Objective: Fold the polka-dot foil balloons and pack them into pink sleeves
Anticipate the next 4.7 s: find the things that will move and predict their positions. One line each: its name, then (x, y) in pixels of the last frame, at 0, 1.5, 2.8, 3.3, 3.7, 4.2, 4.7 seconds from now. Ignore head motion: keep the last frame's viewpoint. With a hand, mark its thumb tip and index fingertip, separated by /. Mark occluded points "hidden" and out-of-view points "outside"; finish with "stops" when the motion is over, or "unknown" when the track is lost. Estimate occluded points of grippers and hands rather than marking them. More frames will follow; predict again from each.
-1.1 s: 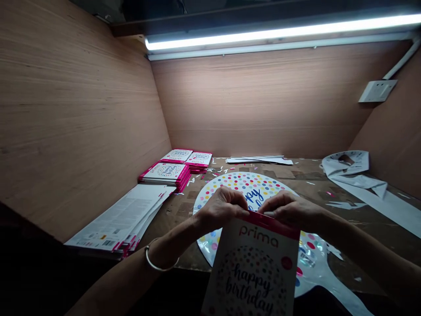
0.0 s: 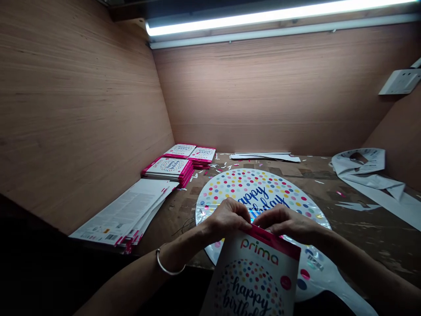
pink and white birthday sleeve: (253, 279) (181, 150) stops
polka-dot foil balloon: (262, 202) (262, 202) (242, 193) (244, 196) (238, 195) (241, 211) (270, 225)
left hand: (253, 229)/(251, 227) (193, 157)/(188, 152) (221, 189)/(218, 194) (223, 187)/(219, 194) (217, 191)/(211, 200) (190, 219)/(191, 223) (222, 225)/(215, 214)
right hand: (268, 237)/(253, 231) (313, 252)/(296, 228) (276, 176)/(273, 169) (297, 194)/(294, 188) (286, 192)/(288, 193) (300, 199)/(299, 200) (342, 251)/(328, 237)

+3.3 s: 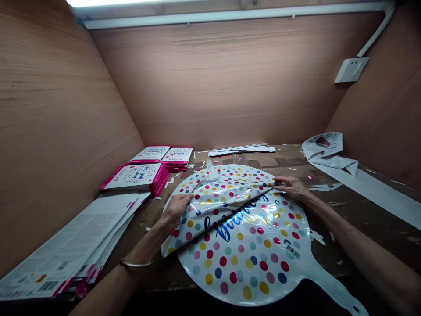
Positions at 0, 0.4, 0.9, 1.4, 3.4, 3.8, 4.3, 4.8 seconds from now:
polka-dot foil balloon: (220, 200) (214, 201) (216, 220) (248, 228) (251, 243) (234, 235) (224, 230) (229, 237)
left hand: (199, 194)/(195, 201) (191, 200)/(186, 210) (163, 238)/(165, 241) (199, 238)/(191, 226) outside/(286, 281) (241, 255)/(252, 244) (244, 255)/(247, 243) unknown
right hand: (274, 186)/(271, 180) (264, 186)/(266, 187) (276, 193)/(275, 194) (316, 237)/(304, 225) (290, 239)/(275, 241) (206, 213)/(205, 208) (204, 188)/(210, 187) (270, 305)/(243, 302)

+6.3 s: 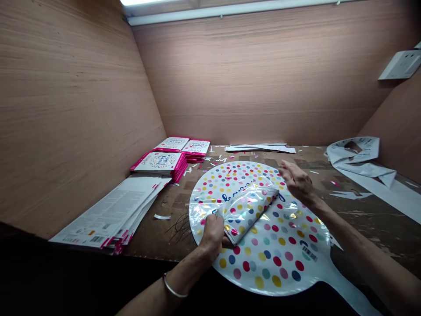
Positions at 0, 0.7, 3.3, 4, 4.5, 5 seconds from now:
polka-dot foil balloon: (245, 209) (248, 208) hidden (331, 208) (321, 221) (320, 227)
pink and white birthday sleeve: (107, 210) (107, 210) (106, 217) (243, 228) (241, 224) (240, 223)
left hand: (227, 215)/(226, 216) (238, 188)/(242, 207) (97, 256)/(101, 238) (247, 262)/(243, 235) (272, 252)/(267, 245) (272, 250)/(269, 242)
right hand: (278, 176)/(272, 166) (260, 217)/(253, 216) unknown

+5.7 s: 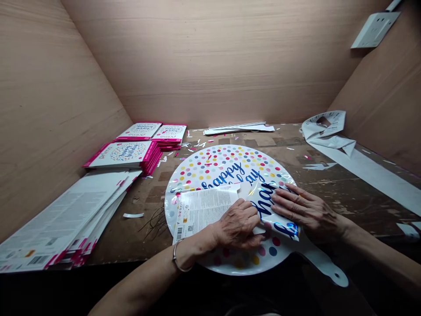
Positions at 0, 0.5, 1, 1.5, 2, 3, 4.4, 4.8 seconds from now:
polka-dot foil balloon: (275, 205) (275, 222) (268, 225) (254, 229) hidden hidden hidden hidden
pink and white birthday sleeve: (212, 212) (218, 210) (221, 211) (221, 213) (223, 207) (221, 207) (222, 219) (214, 214)
left hand: (265, 240)/(253, 229) (269, 247)/(255, 239) (270, 259)/(256, 251) (222, 212)/(221, 195) (222, 212)/(223, 193) (249, 227)/(240, 200) (228, 225)/(236, 219) (216, 290)/(213, 249)
right hand: (294, 220)/(274, 210) (288, 233)/(269, 229) (264, 229)/(258, 234) (255, 225)/(233, 221) (241, 217)/(230, 214) (256, 219)/(254, 224) (292, 197)/(279, 188) (244, 257)/(239, 240)

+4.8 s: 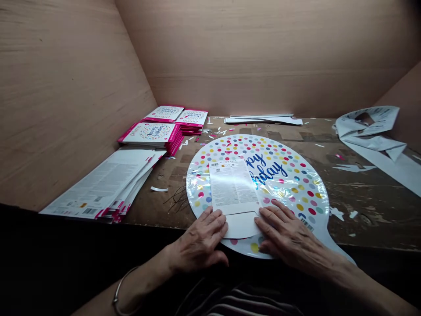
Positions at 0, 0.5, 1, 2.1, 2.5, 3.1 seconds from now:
pink and white birthday sleeve: (234, 197) (233, 200) (236, 195) (265, 191) (239, 233) (241, 238)
left hand: (233, 262)/(232, 227) (228, 250)/(231, 233) (222, 227)/(223, 233) (260, 203)/(255, 212) (265, 165)/(263, 179) (261, 179)/(255, 180)
right hand: (261, 240)/(256, 224) (255, 238)/(252, 229) (256, 220)/(257, 226) (292, 207)/(272, 193) (280, 177)/(260, 167) (270, 185)/(258, 181)

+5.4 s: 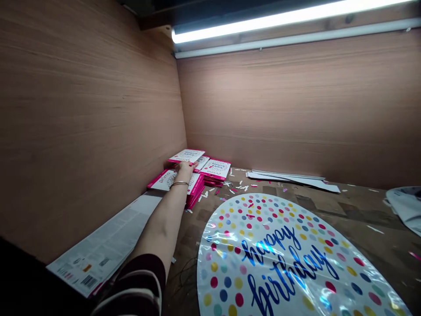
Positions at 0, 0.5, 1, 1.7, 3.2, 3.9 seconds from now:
pink and white birthday sleeve: (187, 156) (203, 163) stops
polka-dot foil balloon: (286, 268) (286, 268) (284, 274) (288, 285) (261, 251) (263, 241)
left hand: (194, 150)/(194, 152) (233, 168)/(234, 168) outside (236, 240)/(240, 243) (234, 238)/(231, 248) (231, 290)/(243, 271)

